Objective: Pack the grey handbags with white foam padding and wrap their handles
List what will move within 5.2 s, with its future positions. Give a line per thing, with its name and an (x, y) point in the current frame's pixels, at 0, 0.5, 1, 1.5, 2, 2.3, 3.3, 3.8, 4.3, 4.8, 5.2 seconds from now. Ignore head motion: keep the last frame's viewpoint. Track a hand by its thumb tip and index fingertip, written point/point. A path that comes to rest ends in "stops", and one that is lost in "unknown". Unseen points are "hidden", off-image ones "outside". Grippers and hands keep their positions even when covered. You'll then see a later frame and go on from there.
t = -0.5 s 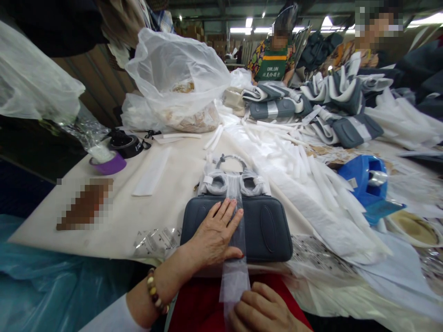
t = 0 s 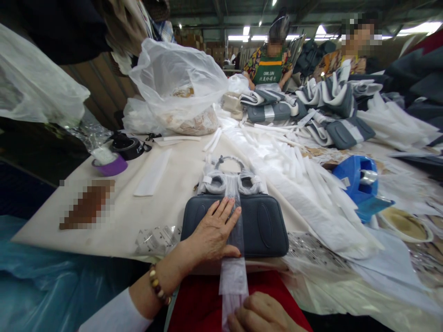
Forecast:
translucent white wrapping strip: (234, 255) (235, 257) (236, 225) (236, 224) (235, 221) stops
left hand: (240, 255)/(239, 210) (242, 256)/(240, 210) (231, 238)/(238, 212) (224, 230)/(237, 216) (224, 234)/(236, 227) (226, 233)/(235, 228) (233, 233)/(234, 237) (222, 239)/(230, 216) (221, 236)/(230, 207) (215, 239)/(230, 211) (219, 234)/(231, 212)

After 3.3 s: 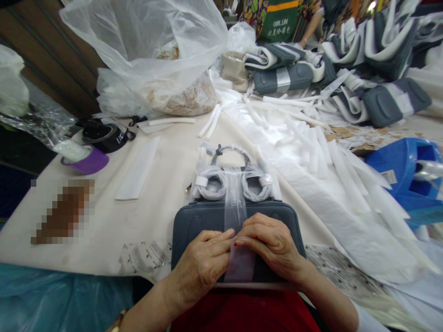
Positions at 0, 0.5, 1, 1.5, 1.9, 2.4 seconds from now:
left hand: (235, 261)/(236, 259) (221, 261)/(231, 235) (220, 257)/(230, 224) (211, 266)/(230, 229) (217, 256)/(231, 229) (217, 263)/(227, 225)
right hand: (239, 239)/(238, 242) (235, 230)/(235, 235) (235, 231)/(235, 237) (236, 229)/(236, 237) (237, 229)/(237, 236) (235, 224)/(237, 234)

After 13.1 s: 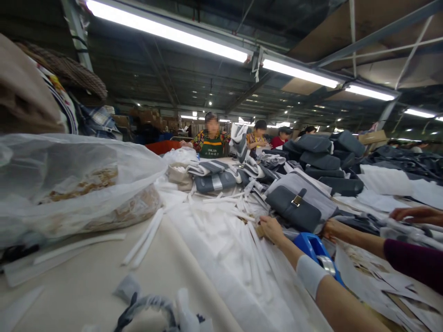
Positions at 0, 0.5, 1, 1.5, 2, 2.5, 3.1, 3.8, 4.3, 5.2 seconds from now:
brown hang tag with string: hidden (270, 237) outside hidden hidden hidden hidden hidden hidden (193, 298)
right hand: (254, 219)/(256, 216) (268, 201)/(268, 203) outside/(234, 312) unknown

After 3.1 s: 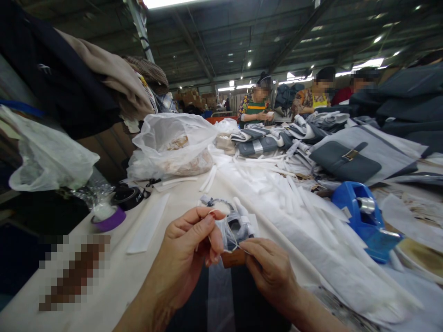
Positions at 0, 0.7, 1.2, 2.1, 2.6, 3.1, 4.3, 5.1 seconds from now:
brown hang tag with string: (234, 257) (236, 267) (258, 269) (246, 204) (237, 201) (232, 202) (231, 214) (228, 216)
left hand: (222, 216)/(223, 218) (232, 228)/(235, 229) (224, 220)/(225, 225) (219, 205)/(226, 205) (221, 206)/(225, 209) (218, 203)/(220, 207) (220, 213)/(219, 202) (219, 218)/(223, 205)
right hand: (248, 251)/(235, 251) (230, 266)/(229, 284) (233, 230)/(237, 245) (221, 200)/(224, 204) (229, 198)/(223, 198) (231, 197)/(226, 201) (230, 207)/(221, 206) (226, 211)/(218, 214)

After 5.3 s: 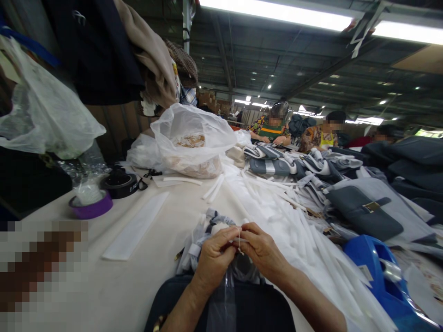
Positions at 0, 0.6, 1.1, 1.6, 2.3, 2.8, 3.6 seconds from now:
dark grey handbag: (221, 309) (221, 309) (221, 309) (221, 309) (221, 309) (219, 324) (214, 328)
translucent white wrapping strip: (223, 302) (223, 302) (223, 302) (223, 302) (223, 302) (218, 320) (213, 321)
brown hang tag with string: (240, 243) (237, 232) (235, 230) (219, 236) (236, 258) (226, 256) (229, 257)
left hand: (233, 247)/(242, 233) (234, 241)/(241, 245) (225, 237)/(227, 241) (212, 234)/(207, 245) (208, 299)/(213, 290) (183, 277)/(175, 267) (197, 288)/(198, 284)
right hand: (237, 240)/(232, 245) (231, 242)/(228, 242) (245, 227)/(249, 237) (235, 233)/(228, 229) (256, 244)/(254, 235) (275, 303)/(259, 285) (269, 302)/(254, 303)

